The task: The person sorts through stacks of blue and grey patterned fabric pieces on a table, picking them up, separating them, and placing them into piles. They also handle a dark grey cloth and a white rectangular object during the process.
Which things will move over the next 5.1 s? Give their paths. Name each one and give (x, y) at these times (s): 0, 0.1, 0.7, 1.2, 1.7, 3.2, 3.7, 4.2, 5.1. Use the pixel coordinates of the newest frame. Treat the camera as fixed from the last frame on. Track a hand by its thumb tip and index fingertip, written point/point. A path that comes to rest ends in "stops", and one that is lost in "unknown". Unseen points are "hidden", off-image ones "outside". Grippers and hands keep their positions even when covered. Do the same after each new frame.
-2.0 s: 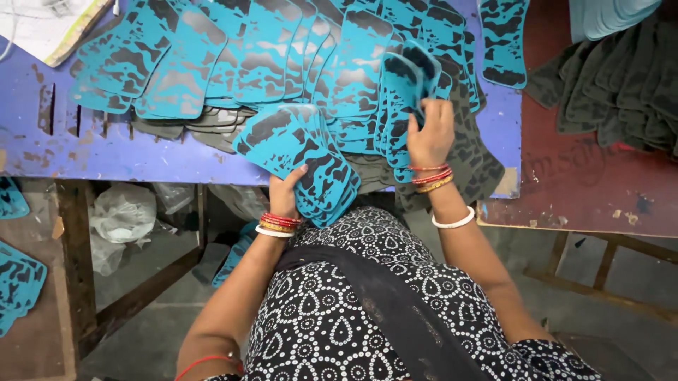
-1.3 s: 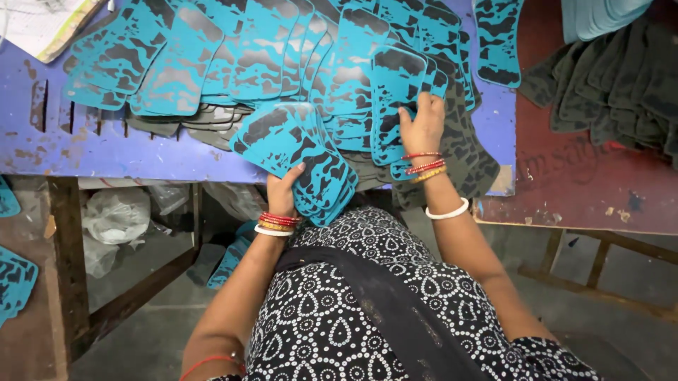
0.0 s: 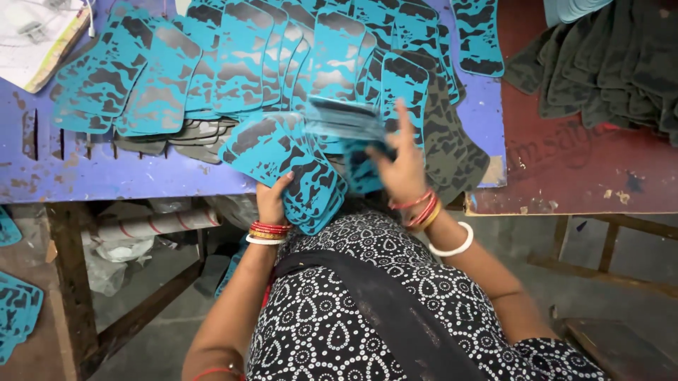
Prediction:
thick stack of blue camouflage fabric pieces: (286, 169) (287, 171) (286, 170) (283, 166) (289, 166) (551, 153) (575, 145) (570, 149) (560, 141)
small bunch of blue camouflage fabric pieces: (352, 132) (386, 118) (375, 118) (348, 168) (404, 125) hidden hidden hidden hidden
left hand: (290, 176)/(284, 159) (291, 176)/(285, 159) (291, 176)/(284, 159) (291, 176)/(285, 160) (291, 172)/(285, 157) (550, 163)/(574, 107) (565, 167)/(571, 110) (564, 154)/(579, 94) (547, 142)/(516, 121)
right hand: (369, 148)/(400, 107) (393, 127)/(409, 121) (388, 134)/(391, 120) (368, 167)/(370, 151) (404, 135)/(421, 123) (580, 180)/(589, 148) (578, 180)/(641, 148) (620, 172)/(635, 145) (564, 174)/(559, 158)

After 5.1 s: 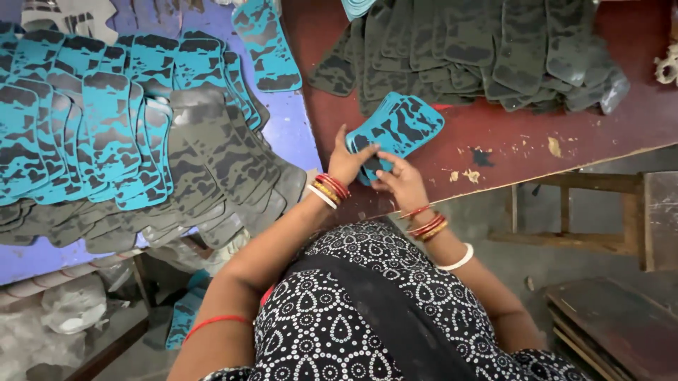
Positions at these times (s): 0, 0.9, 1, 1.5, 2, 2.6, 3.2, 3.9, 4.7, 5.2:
thick stack of blue camouflage fabric pieces: (394, 131) (391, 155) (398, 153) (430, 146) (432, 137) (414, 146) stops
stack of blue camouflage fabric pieces: hidden hidden hidden hidden hidden (131, 159) (92, 142) (111, 166) (110, 101) (75, 122)
left hand: (366, 139)/(342, 123) (357, 168)/(356, 126) (367, 171)/(355, 121) (392, 140)/(397, 83) (312, 180)/(299, 150) (154, 220)/(146, 209) (137, 201)/(144, 189) (121, 206)/(122, 195) (129, 213)/(127, 196) (93, 205)/(116, 197)
right hand: (380, 170)/(379, 154) (427, 181)/(458, 128) (408, 185)/(447, 132) (450, 177)/(461, 154) (444, 187)/(447, 173) (200, 176)/(196, 171) (98, 185)/(90, 179) (102, 213)/(82, 190) (98, 87)/(111, 89) (80, 125)/(44, 95)

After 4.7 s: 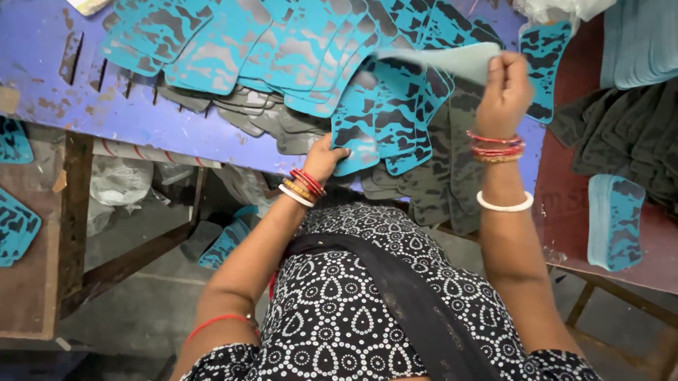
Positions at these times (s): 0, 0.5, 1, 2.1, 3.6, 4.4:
stack of blue camouflage fabric pieces: (445, 61) (423, 68) (405, 97) (522, 62) (458, 65) (319, 39)
left hand: (349, 153)/(352, 137) (337, 133)/(351, 135) (363, 141)/(372, 140) (395, 147)/(381, 126) (290, 123)/(293, 116) (309, 92)/(299, 80)
right hand: (496, 59)/(493, 63) (466, 84)/(474, 48) (407, 145)/(394, 128) (491, 133)/(483, 122) (458, 94)/(449, 79) (312, 79)/(290, 65)

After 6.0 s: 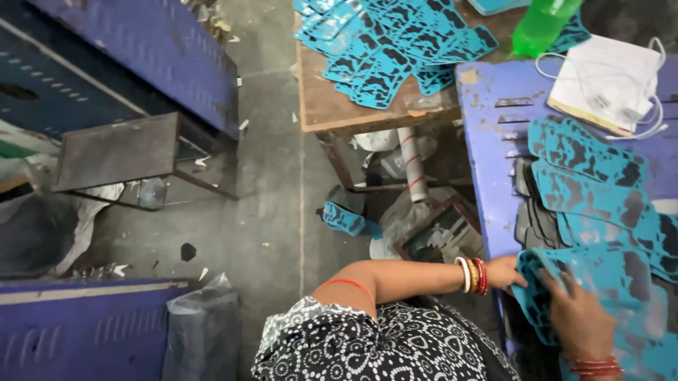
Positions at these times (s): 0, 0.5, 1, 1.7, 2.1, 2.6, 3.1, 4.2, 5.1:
stack of blue camouflage fabric pieces: (588, 280) (598, 269) outside (656, 271) (574, 275) (644, 266) (612, 264) (608, 305) (608, 267)
left hand: (528, 283)/(537, 276) (529, 275)/(537, 270) (514, 281)/(530, 266) (515, 279)/(535, 262) (515, 256)/(527, 258) (511, 278)/(526, 264) (516, 279)/(531, 257) (523, 273)/(537, 256) (533, 247)/(548, 261)
right hand: (562, 291)/(557, 276) (595, 301)/(596, 316) outside (653, 302)/outside (529, 301)/(540, 281) (601, 293)/(603, 283) (607, 287)/(623, 269) (560, 326)/(568, 318) (552, 279)/(568, 262)

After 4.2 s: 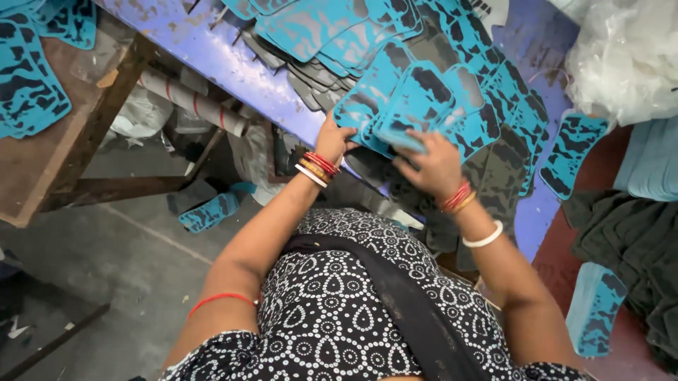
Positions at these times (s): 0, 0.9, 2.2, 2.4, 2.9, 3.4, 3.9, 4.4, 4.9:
stack of blue camouflage fabric pieces: (413, 108) (391, 72) (399, 84) (399, 79) (343, 132) (350, 122) stops
blue camouflage fabric piece: (474, 129) (474, 129) (474, 129) (474, 129) (474, 129) (453, 140) (468, 129) (466, 130) (500, 93)
blue camouflage fabric piece: (456, 101) (456, 101) (456, 101) (456, 101) (456, 101) (456, 101) (456, 101) (456, 101) (508, 80)
left hand: (355, 130)/(350, 105) (340, 106)/(358, 103) (346, 87)/(353, 91) (348, 79)/(353, 90) (336, 143)/(340, 114) (338, 132)/(339, 109) stops
right hand: (404, 155)/(402, 145) (370, 126)/(366, 103) (384, 138)/(387, 122) (388, 129)/(392, 118) (402, 152)/(410, 128) (458, 116)/(463, 99) (436, 176)/(444, 152) (442, 178)/(443, 157) (506, 139)/(501, 128)

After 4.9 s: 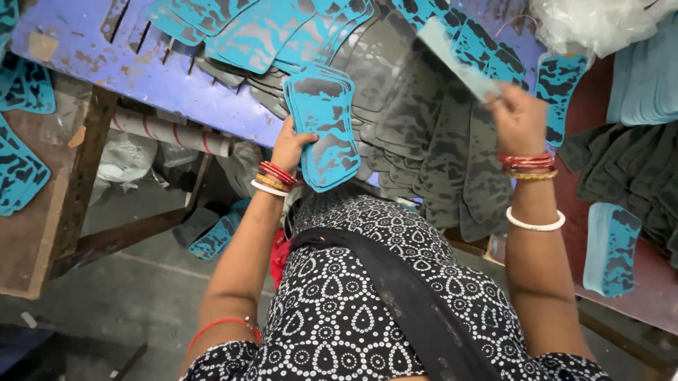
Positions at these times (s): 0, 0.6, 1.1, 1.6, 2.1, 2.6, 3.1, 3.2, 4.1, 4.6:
thick stack of blue camouflage fabric pieces: (611, 249) (611, 249) (611, 249) (611, 249) (611, 249) (611, 249) (611, 249) (611, 249) (617, 251) (624, 285)
stack of blue camouflage fabric pieces: (323, 127) (332, 128) (337, 121) (563, 216) (591, 257) (602, 261) (584, 278) (582, 275) (612, 246) (617, 287)
blue camouflage fabric piece: (461, 64) (335, 122) hidden hidden hidden hidden hidden hidden hidden hidden
blue camouflage fabric piece: (453, 57) (426, 82) (345, 115) hidden hidden hidden hidden hidden hidden hidden
left hand: (315, 137)/(309, 115) (330, 143)/(313, 114) (341, 141)/(324, 115) (517, 223)/(517, 168) (559, 253)/(615, 236) (582, 253)/(627, 222) (572, 251)/(623, 238) (568, 250)/(620, 235) (639, 216)/(626, 187) (600, 267)/(606, 237)
right hand: (479, 106)/(472, 96) (461, 108)/(455, 100) (412, 158)/(410, 144) (555, 242)/(579, 232) (585, 275)/(600, 262) (575, 279)/(619, 280) (579, 303)/(604, 294) (572, 303)/(603, 294) (635, 309)/(619, 304) (642, 320)/(674, 309)

